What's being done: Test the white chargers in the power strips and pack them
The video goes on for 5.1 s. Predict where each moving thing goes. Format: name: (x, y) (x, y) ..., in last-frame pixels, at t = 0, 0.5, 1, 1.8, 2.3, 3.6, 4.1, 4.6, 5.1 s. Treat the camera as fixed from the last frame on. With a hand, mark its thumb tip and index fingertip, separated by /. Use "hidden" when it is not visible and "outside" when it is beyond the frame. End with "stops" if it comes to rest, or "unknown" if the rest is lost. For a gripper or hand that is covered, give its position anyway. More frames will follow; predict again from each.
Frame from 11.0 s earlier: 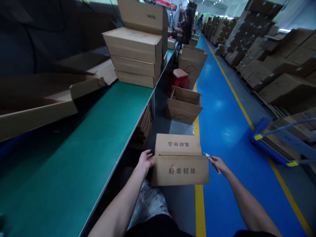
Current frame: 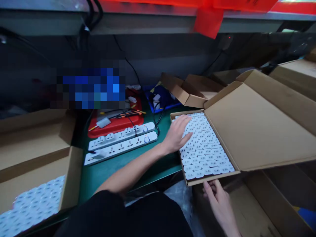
row of white chargers: hidden hidden hidden hidden (189, 173) (130, 179) (139, 172) (140, 168) (118, 172)
row of white chargers: hidden hidden hidden hidden hidden hidden (174, 150) (184, 142) (147, 162)
left hand: (191, 134)/(192, 118) (133, 182)/(133, 168) (138, 173)/(139, 162) (138, 170)/(138, 159) (148, 182)/(151, 171) (129, 159)/(134, 155) (143, 187)/(143, 161) (144, 185)/(145, 159) (126, 183)/(119, 159)
right hand: (205, 182)/(205, 186) (230, 154)/(234, 151) (205, 123)/(203, 121) (197, 114)/(197, 115) (191, 173)/(192, 179) (136, 185)/(131, 163) (171, 155)/(161, 142) (185, 146)/(175, 138) (147, 171)/(146, 150)

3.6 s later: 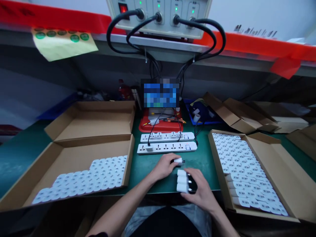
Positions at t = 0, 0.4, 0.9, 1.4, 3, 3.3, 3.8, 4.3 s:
row of white chargers: (182, 181) (182, 177) (184, 174) (166, 170) (146, 141) (169, 170) (166, 172) (170, 174)
row of white chargers: hidden (227, 168) (225, 163) (194, 170) hidden (178, 171) (177, 168) (182, 171)
left hand: (178, 162)/(182, 160) (185, 194)/(188, 168) (187, 192)/(190, 167) (170, 184)/(168, 158) (162, 166)/(152, 138) (172, 185)/(169, 156) (168, 190)/(164, 153) (175, 192)/(166, 153)
right hand: (186, 189)/(187, 167) (222, 172)/(214, 156) (225, 167)/(217, 155) (192, 179)/(195, 159) unknown

